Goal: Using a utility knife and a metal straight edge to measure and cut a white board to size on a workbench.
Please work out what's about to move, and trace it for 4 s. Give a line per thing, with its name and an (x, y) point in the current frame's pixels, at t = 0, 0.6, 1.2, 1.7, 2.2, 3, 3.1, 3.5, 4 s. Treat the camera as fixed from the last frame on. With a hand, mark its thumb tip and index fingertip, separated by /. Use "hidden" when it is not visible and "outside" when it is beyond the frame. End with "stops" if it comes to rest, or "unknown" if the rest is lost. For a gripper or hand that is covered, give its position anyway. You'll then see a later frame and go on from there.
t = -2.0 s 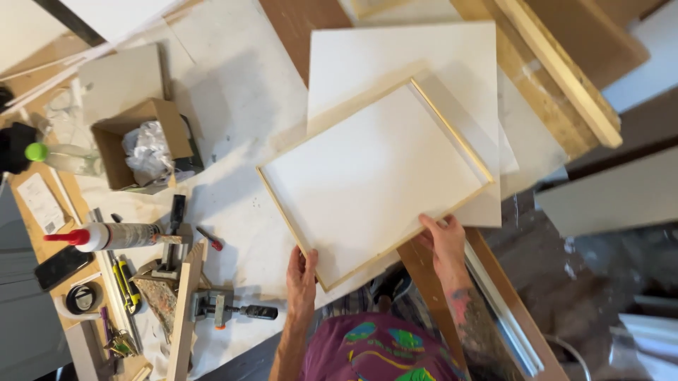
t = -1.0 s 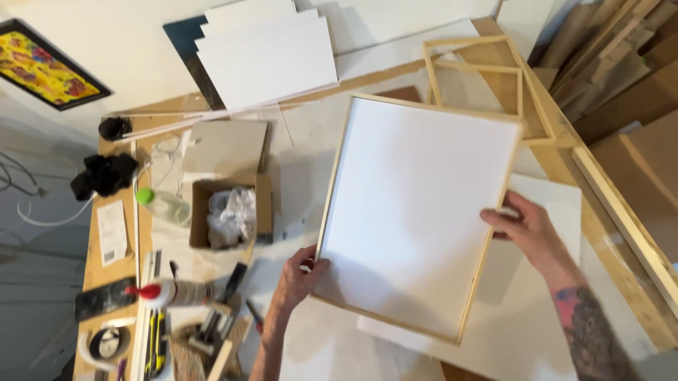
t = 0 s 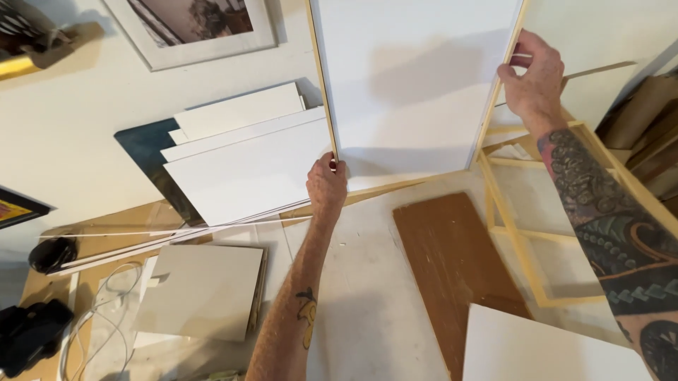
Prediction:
wood-framed white panel: (415, 74) (390, 120) (374, 168) stops
large white board: (546, 352) (546, 352) (546, 352) outside outside outside outside outside outside
left hand: (338, 162)/(339, 164) (334, 175)/(335, 181) (362, 222)/(358, 217) outside outside outside outside outside outside
right hand: (504, 66)/(503, 37) (463, 86)/(471, 63) outside outside outside outside outside outside outside

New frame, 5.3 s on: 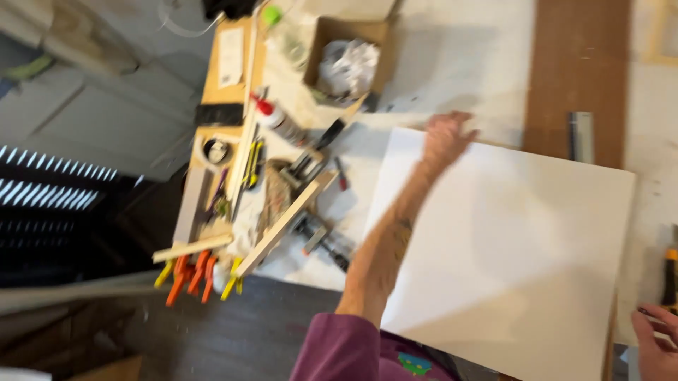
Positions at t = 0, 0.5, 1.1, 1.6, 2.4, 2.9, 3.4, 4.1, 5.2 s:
large white board: (498, 259) (498, 259) (498, 259) (479, 256) (429, 234) (442, 230) (446, 222) (466, 222) (459, 206)
metal straight edge: (582, 138) (582, 138) (582, 138) (582, 138) (586, 294) (605, 286) (630, 297) (624, 283) (624, 283)
orange and black utility knife: (671, 275) (671, 275) (671, 275) (671, 275) (671, 275) (671, 275) (671, 275) outside outside
left hand: (477, 132)/(470, 116) (373, 261)/(382, 276) (255, 215)/(258, 214) (367, 244)/(355, 222) (323, 213)/(328, 235) (340, 222)/(345, 241) (353, 225)/(356, 247) (382, 203)/(389, 220) (397, 195)/(378, 181)
right hand: (636, 313)/(644, 304) (408, 302)/(404, 292) (529, 314)/(528, 310) (604, 362)/(612, 355) (595, 370)/(596, 380) (619, 367)/outside (639, 368)/outside outside outside

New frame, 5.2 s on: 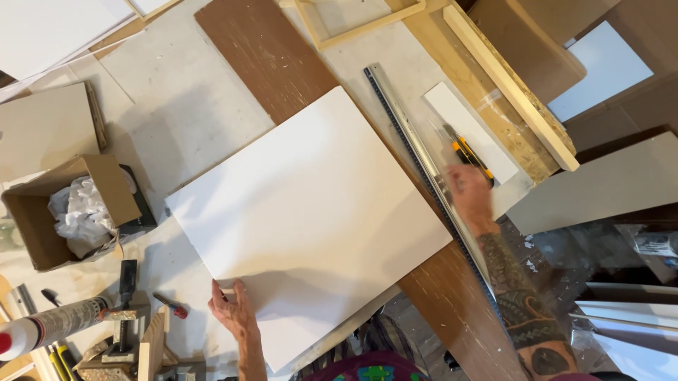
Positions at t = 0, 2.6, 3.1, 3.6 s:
large white board: (307, 228) hidden (309, 200) (309, 200)
left hand: (236, 282)/(214, 281) outside outside outside

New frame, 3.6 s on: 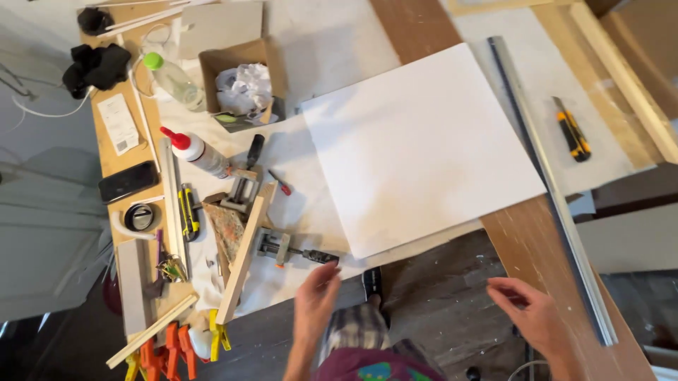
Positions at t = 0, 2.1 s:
left hand: (336, 277)/(334, 264) (364, 170)/(344, 152)

